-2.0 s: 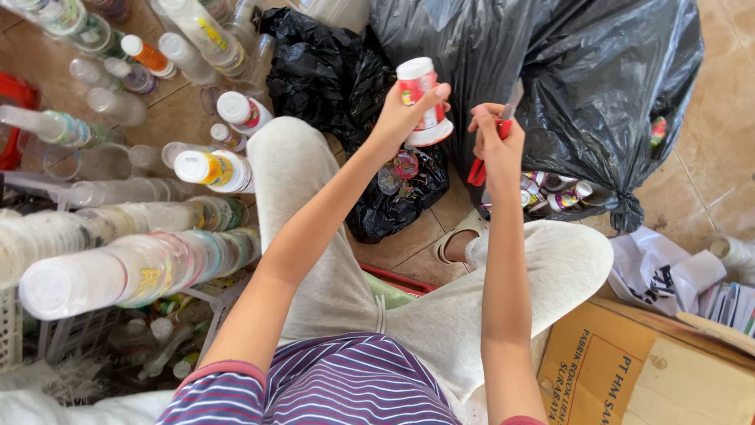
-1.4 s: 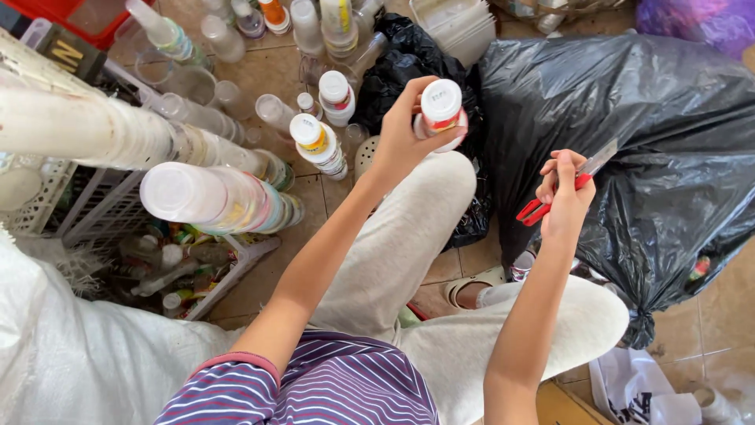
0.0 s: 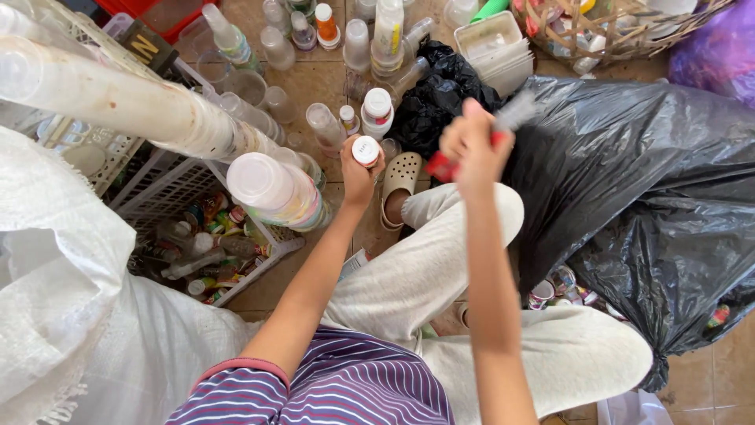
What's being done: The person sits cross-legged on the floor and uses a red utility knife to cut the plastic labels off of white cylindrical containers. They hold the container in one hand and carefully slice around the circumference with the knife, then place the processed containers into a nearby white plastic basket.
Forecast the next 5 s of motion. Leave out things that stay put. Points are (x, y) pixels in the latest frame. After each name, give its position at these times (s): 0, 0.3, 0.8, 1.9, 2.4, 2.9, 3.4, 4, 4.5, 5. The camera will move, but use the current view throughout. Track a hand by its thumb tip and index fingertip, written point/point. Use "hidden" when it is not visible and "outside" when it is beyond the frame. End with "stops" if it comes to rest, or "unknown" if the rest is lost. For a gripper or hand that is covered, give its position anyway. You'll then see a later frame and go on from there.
red utility knife: (481, 139) (390, 120) (386, 119) (536, 148) (611, 359) (551, 319) (595, 304) (607, 280) (610, 256) (611, 268)
white plastic cup with red label: (366, 152) (368, 150) (368, 151) (351, 146) (357, 142) stops
white plastic cup with purple label: hidden hidden hidden hidden (623, 343) (589, 315) (669, 288) (672, 259) (640, 233) (645, 220)
left hand: (385, 159)/(360, 138) (388, 160)/(363, 135) (389, 159)/(363, 137) (373, 165)/(324, 134) (579, 312)/(589, 300) (488, 287)/(487, 273) (566, 286)/(607, 252) (560, 277)/(583, 251) (552, 250)/(580, 215) (562, 225)/(587, 199)
right hand: (472, 105)/(470, 127) (379, 90)/(373, 107) (371, 93)/(376, 131) (575, 117)/(557, 140) (632, 336)/(617, 345) (548, 308)/(546, 314) (578, 279)/(577, 288) (593, 255)/(591, 271) (591, 241)/(596, 239) (612, 242)/(595, 265)

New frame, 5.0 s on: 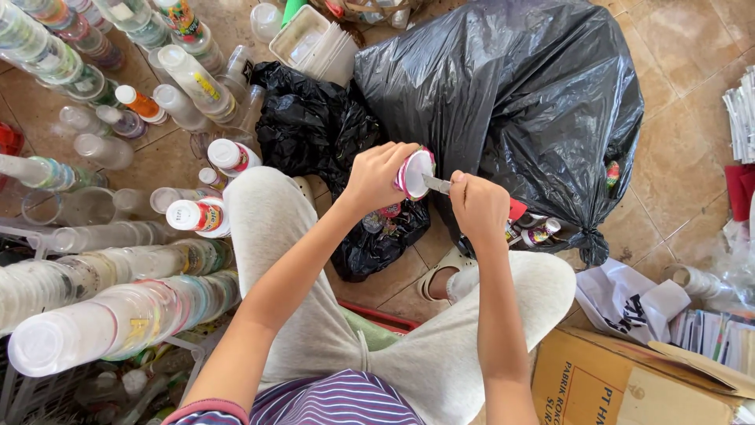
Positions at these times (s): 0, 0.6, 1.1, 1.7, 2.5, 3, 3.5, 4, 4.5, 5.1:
red utility knife: (478, 197) (484, 200) (468, 188) (465, 189) (431, 196) (436, 195) (438, 190) (439, 187) (441, 176) (409, 201)
white plastic cup with purple label: (412, 174) (413, 200) (408, 161) (414, 155) (389, 158) (397, 165) (406, 173) (397, 159) (402, 159) (363, 147)
left hand: (419, 181)/(419, 148) (408, 221)/(425, 186) (405, 186)/(414, 140) (421, 176)/(416, 129) (410, 149)/(385, 135) (413, 155)/(390, 145) (430, 165)/(402, 141) (413, 151)/(382, 114) (415, 157)/(390, 118) (400, 133)/(347, 108)
right hand: (463, 174)/(465, 201) (462, 186)/(472, 208) (482, 164)/(455, 195) (440, 166)/(442, 167) (444, 185)/(422, 207) (459, 176)/(425, 204) (456, 163)/(430, 200) (459, 169)/(427, 201) (464, 154)/(429, 191) (425, 164)/(398, 198)

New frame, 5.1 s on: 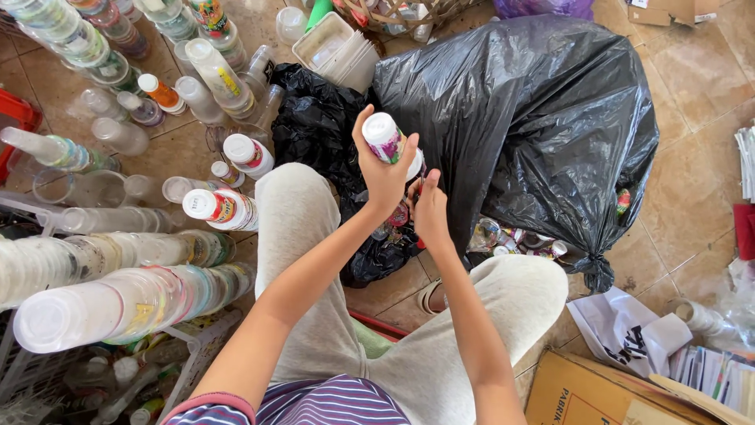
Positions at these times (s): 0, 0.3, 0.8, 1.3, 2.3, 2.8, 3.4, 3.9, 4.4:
red utility knife: (420, 207) (434, 194) (442, 189) (437, 187) (441, 192) (440, 189) (484, 293) (406, 381) (345, 411)
white plastic cup with purple label: (390, 145) (408, 157) (415, 153) (406, 149) (420, 144) (400, 142) (389, 137) (390, 137) (383, 134)
left hand: (419, 138)/(370, 109) (428, 149)/(398, 122) (435, 149)/(406, 123) (422, 141)/(397, 118) (418, 135)/(414, 114) (397, 120)/(391, 120) (385, 114)/(381, 117) (388, 114)/(383, 116) (381, 111)/(377, 113)
right hand: (440, 171)/(410, 203) (451, 169)/(424, 200) (460, 160)/(434, 191) (455, 168)/(427, 197) (465, 174)/(432, 196) (443, 179)/(434, 191) (379, 301)/(441, 254) (311, 340)/(301, 330) (316, 414)/(307, 381)

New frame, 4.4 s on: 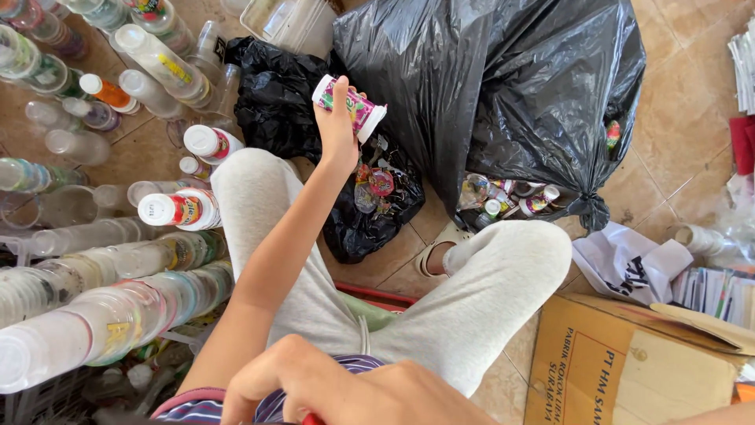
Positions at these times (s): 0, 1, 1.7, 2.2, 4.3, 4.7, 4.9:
red utility knife: (311, 418) (418, 165) (414, 164) (417, 157) (478, 160) (494, 171) (489, 170)
white plastic cup with purple label: (349, 107) (359, 120) (363, 125) (365, 125) hidden hidden (681, 285)
left hand: (341, 82)/(339, 85) (352, 87)/(342, 91) (355, 94)/(347, 107) (358, 91)/(350, 105) unknown
right hand: outside/(266, 394) (422, 142)/(407, 151) (414, 142)/(401, 153) (418, 134)/(408, 156) (478, 123)/(468, 135) (503, 133)/(488, 140) (502, 132)/(489, 136)

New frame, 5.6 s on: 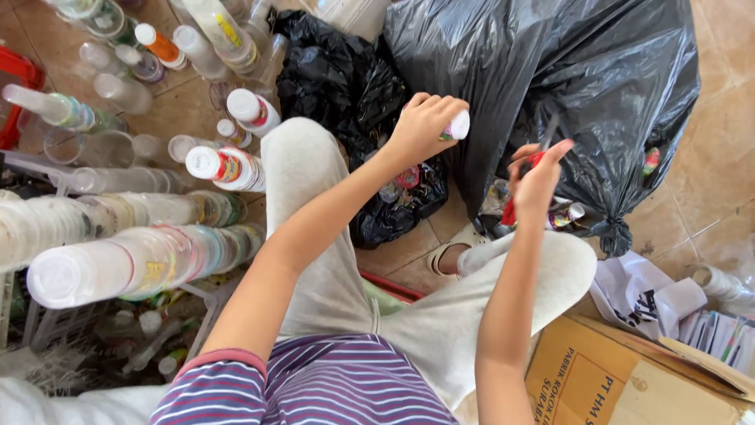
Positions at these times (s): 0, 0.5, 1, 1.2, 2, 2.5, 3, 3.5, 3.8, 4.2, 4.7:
red utility knife: (528, 172) (467, 189) (473, 174) (474, 177) (498, 182) (444, 186) (434, 168) (451, 164) (451, 166) (458, 170) (491, 169)
white plastic cup with purple label: (449, 124) (417, 129) (429, 140) (428, 128) (378, 192) (386, 134) (396, 130) (421, 121) (422, 120) (426, 120) (422, 107)
left hand: (455, 141)/(463, 108) (417, 96)/(409, 101) (436, 110)/(422, 108) (439, 107)/(422, 97) (385, 200)/(402, 194) (395, 106)/(379, 103) (400, 103)/(381, 103) (428, 95)/(410, 89) (430, 96)/(411, 90) (438, 96)/(420, 89) (435, 87)/(427, 75)
right hand: (567, 148)/(513, 159) (465, 168)/(459, 189) (477, 154)/(468, 184) (486, 156)/(466, 184) (529, 160)/(495, 180) (447, 160)/(438, 191) (443, 154)/(426, 170) (460, 147)/(441, 174) (464, 145)/(443, 173) (446, 148)/(448, 148) (480, 143)/(473, 156)

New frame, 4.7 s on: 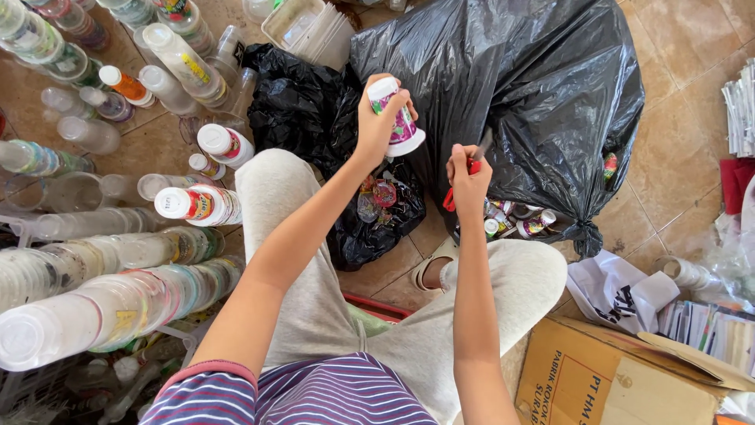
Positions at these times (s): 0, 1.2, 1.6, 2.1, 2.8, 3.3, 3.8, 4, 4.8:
red utility knife: (468, 172) (443, 167) (437, 167) (445, 159) (442, 153) (433, 161) (436, 168) stops
white plastic cup with purple label: (395, 116) (409, 124) (402, 121) (414, 130) (407, 127) (397, 125) (391, 119) (395, 122) (397, 124)
left hand: (406, 95)/(398, 84) (422, 112)/(405, 96) (418, 106)/(401, 90) (429, 123)/(415, 95) (408, 113)/(398, 88) (404, 101)/(387, 85) (392, 96)/(376, 82) (403, 103)/(386, 89) (404, 105)/(392, 93)
right hand: (455, 147)/(449, 160) (457, 153)/(435, 178) (454, 153)/(431, 181) (456, 146)/(436, 173) (451, 140)/(429, 160) (445, 152)/(420, 171) (438, 150)/(431, 174) (440, 150)/(429, 168) (451, 150)/(422, 178)

